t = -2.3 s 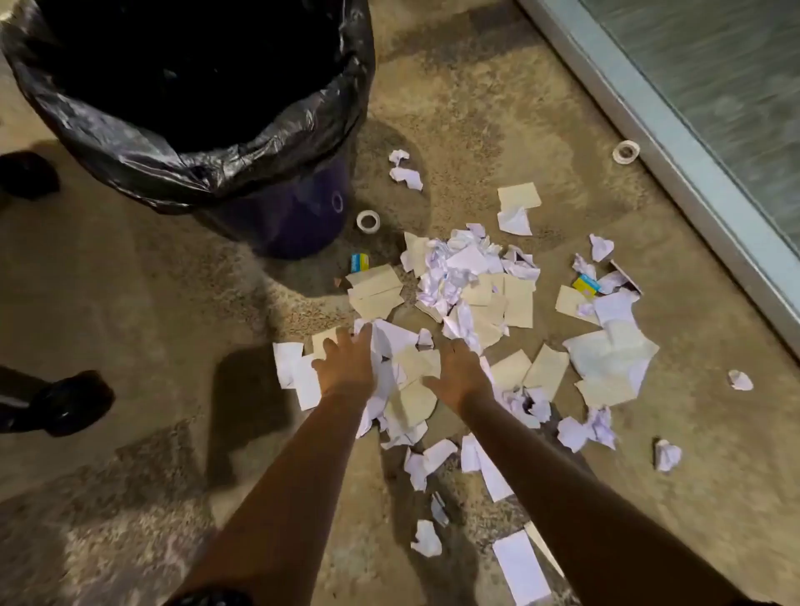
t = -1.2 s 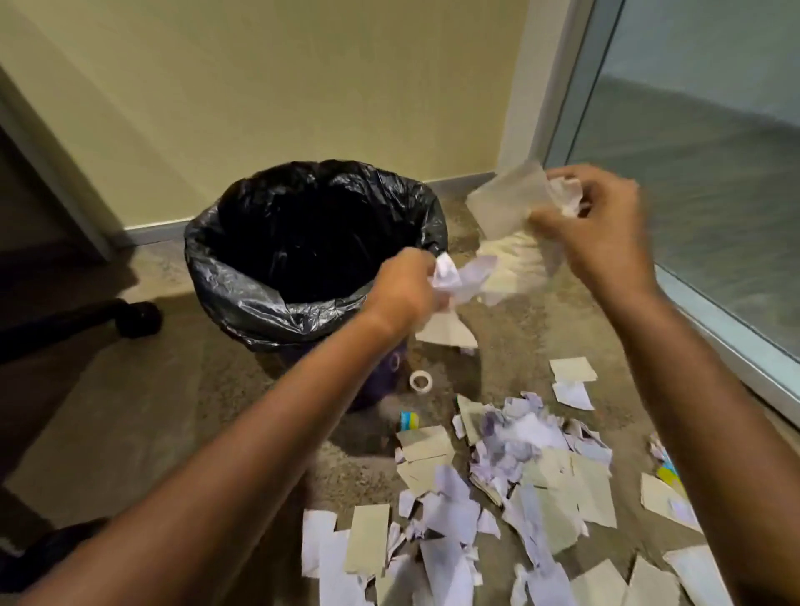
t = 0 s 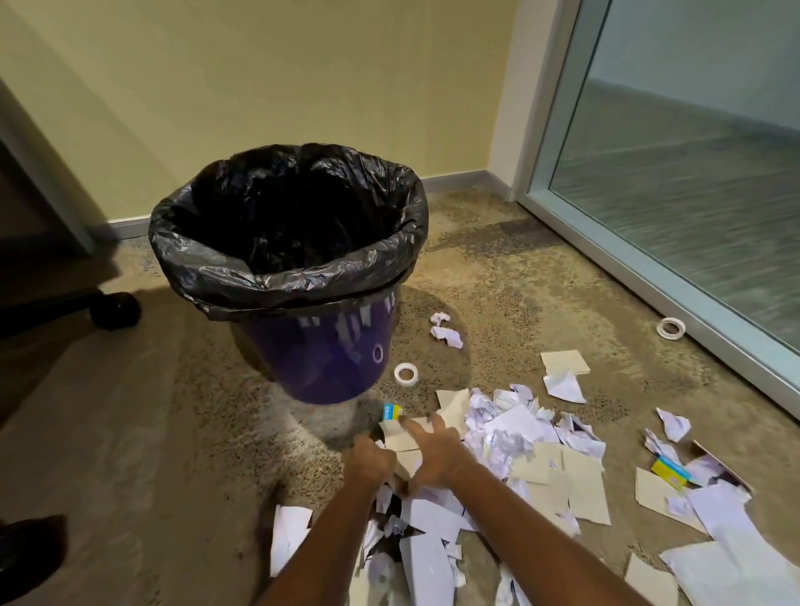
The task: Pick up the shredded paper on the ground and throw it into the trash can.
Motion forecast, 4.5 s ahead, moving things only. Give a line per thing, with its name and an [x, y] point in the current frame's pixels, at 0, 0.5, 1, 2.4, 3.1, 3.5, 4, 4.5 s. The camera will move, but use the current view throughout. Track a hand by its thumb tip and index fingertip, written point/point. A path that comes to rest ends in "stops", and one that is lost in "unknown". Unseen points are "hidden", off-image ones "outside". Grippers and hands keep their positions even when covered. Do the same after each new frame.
beige cardboard piece: [404, 432] [431, 429] [353, 174] hidden hidden hidden hidden hidden
beige cardboard scrap: [405, 462] [404, 426] [285, 195] hidden hidden hidden hidden hidden
bunch of white paper and cardboard: [515, 425] [515, 425] [515, 425] [544, 304] hidden hidden hidden hidden
handful of paper and card scraps: [338, 534] [338, 534] [338, 534] [338, 534] [338, 534] [356, 525] [367, 539] [392, 379]
handful of white paper scraps: hidden hidden hidden [414, 561] [414, 561] [406, 572] [388, 569] [428, 351]
left hand: [404, 474]/[384, 459] [407, 420]/[414, 413] [270, 163]/[290, 156] [454, 306]/[457, 302] [357, 347]/[369, 297] [374, 576]/[353, 475] [347, 544]/[361, 504] [385, 377]/[394, 359]
right hand: [404, 482]/[400, 417] [449, 422]/[429, 416] [383, 171]/[369, 146] [543, 286]/[555, 276] [419, 231]/[408, 214] [401, 557]/[403, 470] [416, 589]/[399, 560] [458, 326]/[459, 323]

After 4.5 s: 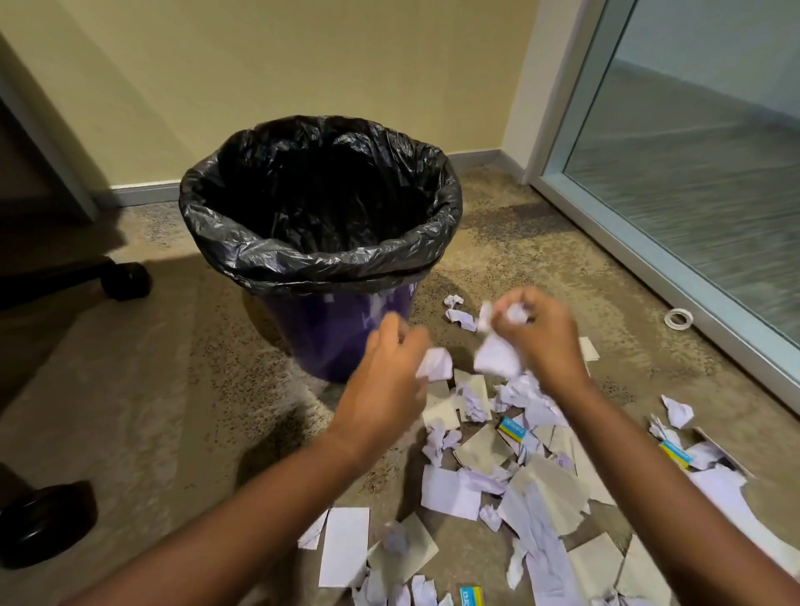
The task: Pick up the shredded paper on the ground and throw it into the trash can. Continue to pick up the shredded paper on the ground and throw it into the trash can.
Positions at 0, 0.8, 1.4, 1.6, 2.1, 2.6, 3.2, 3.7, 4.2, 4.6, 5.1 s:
crumpled white paper scraps: hidden hidden [446, 439] [457, 440] [457, 443] [435, 143] hidden hidden hidden hidden hidden
cardboard piece with paper scrap: [482, 450] [482, 450] [486, 452] [486, 469] [512, 447] [470, 107] hidden hidden hidden hidden hidden
bunch of crumpled paper and cardboard: hidden hidden hidden hidden [546, 563] [546, 563] [546, 563] [550, 560] [554, 547] [586, 460] [424, 177]
small white paper scrap: hidden hidden hidden hidden hidden [490, 524] [490, 524] [497, 520] [474, 487] [482, 445] [376, 174]
small blue and yellow box: [511, 430] [511, 430] [511, 430] [511, 430] [501, 448] [495, 449] stops
left hand: [418, 360]/[427, 343] [420, 275]/[440, 234] [456, 515]/[460, 438] [454, 478]/[463, 439] [455, 467]/[459, 459] [416, 189]/[455, 183] [468, 390]/[493, 352] [512, 536]/[468, 459] [462, 489]/[443, 457] [473, 430]/[469, 433] [369, 164]/[363, 165]
right hand: [490, 313]/[495, 310] [459, 259]/[452, 234] [486, 479]/[486, 434] [485, 494]/[478, 456] [542, 445]/[523, 441] [483, 141]/[463, 128] [505, 339]/[495, 324] [490, 592]/[532, 492] [529, 543]/[510, 514] [566, 458]/[550, 430] [436, 181]/[421, 169]

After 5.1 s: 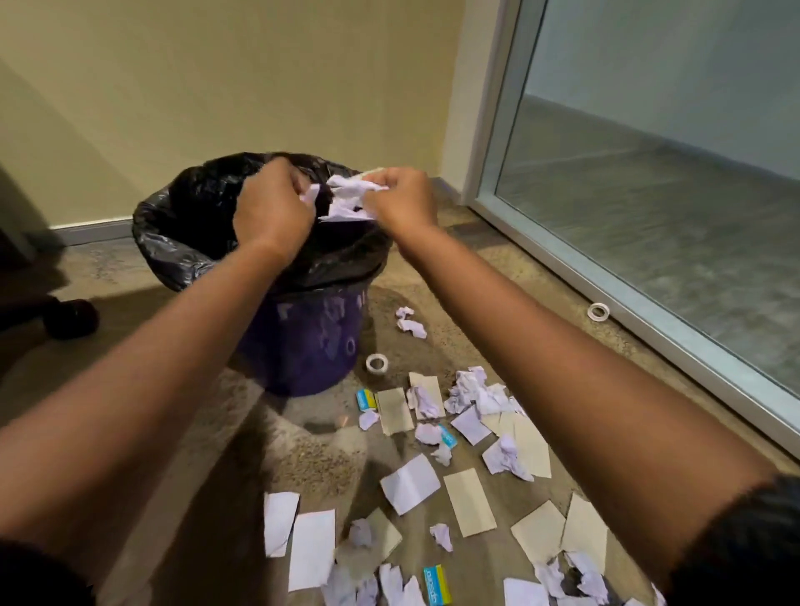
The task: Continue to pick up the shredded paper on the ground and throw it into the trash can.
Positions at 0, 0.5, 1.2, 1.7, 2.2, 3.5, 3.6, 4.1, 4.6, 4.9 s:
small blue and yellow box: [448, 437] [448, 437] [423, 412] [406, 394] [290, 166] hidden hidden hidden hidden hidden
crumpled paper and card scraps: [506, 455] [506, 455] [505, 438] [504, 427] [347, 201] hidden hidden hidden hidden hidden
bunch of paper sheets and cardboard: [311, 549] [311, 549] [311, 549] [311, 549] [311, 549] [332, 548] [329, 546] [383, 531] [400, 549] [415, 531]
small crumpled paper scrap: hidden hidden hidden hidden [361, 534] [370, 555] [383, 542] [408, 463] hidden hidden
left hand: [308, 189]/[303, 190] [410, 392]/[433, 355] [432, 466]/[436, 435] [408, 416]/[423, 399] [303, 191]/[305, 167] [324, 525]/[332, 513] [318, 521]/[337, 528] outside/[384, 498] [390, 598]/[392, 516] [396, 540]/[395, 508]
right hand: [368, 201]/[355, 192] [438, 303]/[431, 291] [497, 452]/[497, 426] [506, 434]/[490, 428] [355, 165]/[348, 142] [370, 570]/[368, 560] [388, 545]/[377, 558] [413, 526]/[391, 464] [420, 519]/[399, 449] [416, 508]/[396, 459]

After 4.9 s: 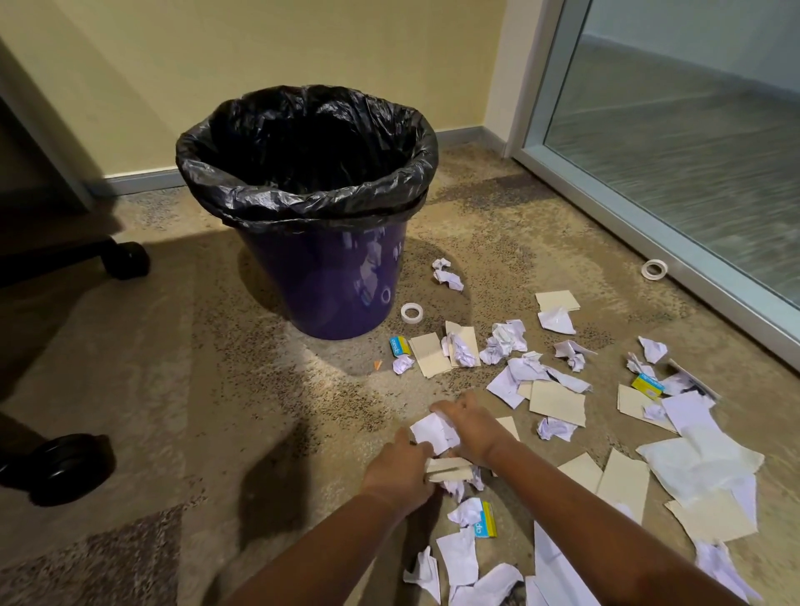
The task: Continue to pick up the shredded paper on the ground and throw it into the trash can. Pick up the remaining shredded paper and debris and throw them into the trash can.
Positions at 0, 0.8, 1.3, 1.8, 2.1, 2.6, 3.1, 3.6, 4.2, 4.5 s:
bunch of paper sheets and cardboard: [446, 470] [354, 29] hidden hidden hidden hidden hidden hidden hidden hidden
small crumpled paper scrap: hidden [465, 350] [406, 97] hidden hidden hidden hidden hidden hidden hidden
white paper piece: [435, 432] [435, 432] [435, 432] [435, 432] [447, 427] [454, 413] [460, 417] [456, 424] [455, 425] [492, 443]
beige cardboard rectangle: [503, 448] [503, 448] [503, 448] [503, 448] [503, 448] [490, 452] [477, 457] [491, 477] [574, 476] [575, 494]
small blue and yellow box: [484, 520] [484, 520] [484, 520] [484, 520] [484, 520] [484, 520] [483, 510] [540, 500] [605, 489] [605, 479]
left hand: [427, 475]/[426, 447] [355, 67]/[344, 75] [328, 147]/[300, 104] [384, 335]/[394, 290] [433, 436]/[427, 401] [441, 423]/[447, 404] [443, 416]/[443, 407] [458, 447]/[441, 411] [442, 436]/[436, 404] [485, 446]/[494, 400]
right hand: [448, 450]/[429, 403] [464, 361]/[460, 364] [391, 97]/[394, 92] [423, 198]/[410, 172] [467, 412]/[483, 393] [491, 454]/[483, 405] [448, 521]/[458, 447] [507, 501]/[470, 473] [545, 490]/[584, 451] [563, 516]/[558, 461]

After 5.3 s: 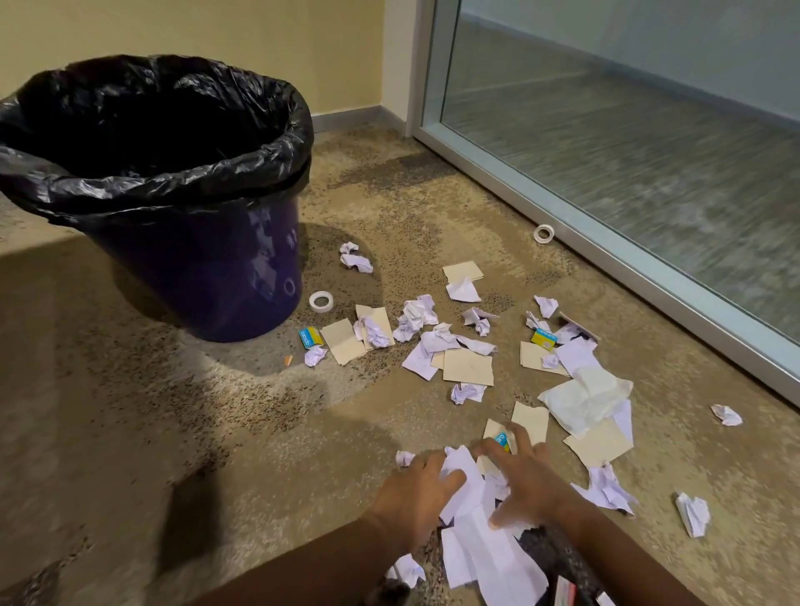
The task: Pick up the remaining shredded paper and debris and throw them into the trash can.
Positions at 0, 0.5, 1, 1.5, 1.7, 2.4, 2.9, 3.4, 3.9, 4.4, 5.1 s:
white paper piece: [460, 481] [409, 398] outside hidden hidden hidden hidden hidden hidden hidden hidden
beige cardboard rectangle: [494, 444] [534, 410] [388, 44] [200, 146] hidden hidden hidden hidden hidden hidden hidden
small blue and yellow box: [502, 441] [514, 406] hidden hidden hidden hidden hidden hidden hidden hidden hidden
large white paper sheets: [494, 556] [494, 556] [494, 556] [494, 556] [494, 556] [491, 564] [491, 551] [525, 552] [524, 520] [492, 410] [129, 151]
paper scraps with blue packet: hidden hidden hidden hidden [580, 502] [580, 502] [552, 477] [590, 531] [572, 587] [564, 486] [188, 126]
left hand: [433, 504]/[454, 466] [388, 403]/[396, 395] [270, 45]/[284, 31] [123, 100]/[108, 99] [173, 81]/[165, 33] [484, 542]/[484, 467] [465, 483]/[463, 468] [470, 486]/[477, 478] [505, 517]/[481, 495] [459, 416]/[450, 389] [127, 107]/[52, 102]
right hand: [489, 519]/[471, 451] [499, 439]/[499, 442] [404, 90]/[409, 55] [166, 75]/[202, 52] [239, 76]/[234, 39] [542, 597]/[535, 497] [495, 529]/[519, 452] [580, 530]/[566, 537] outside/[547, 569] [532, 477]/[537, 476] [131, 56]/[200, 83]

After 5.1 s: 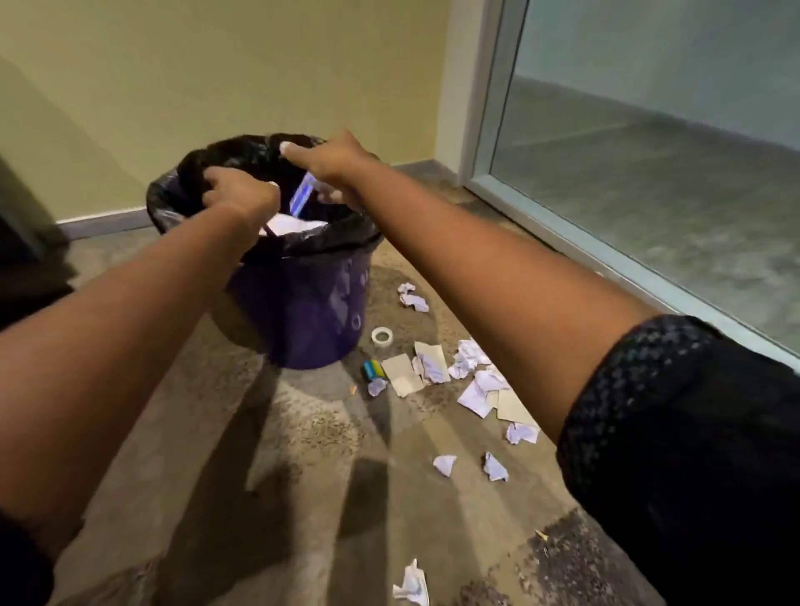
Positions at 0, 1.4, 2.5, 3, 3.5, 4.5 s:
white paper and card scraps: hidden outside outside [650, 603] [644, 601] [334, 131]
crumpled white paper: [411, 584] [411, 584] [456, 551] [447, 521] [448, 469] hidden
left hand: [266, 182]/[211, 178] outside [465, 583]/[467, 560] [426, 553]/[439, 515] [435, 496]/[441, 472] [285, 178]/[245, 148]
right hand: [275, 146]/[314, 161] outside outside outside/[653, 574] [639, 581]/outside [336, 131]/[354, 142]

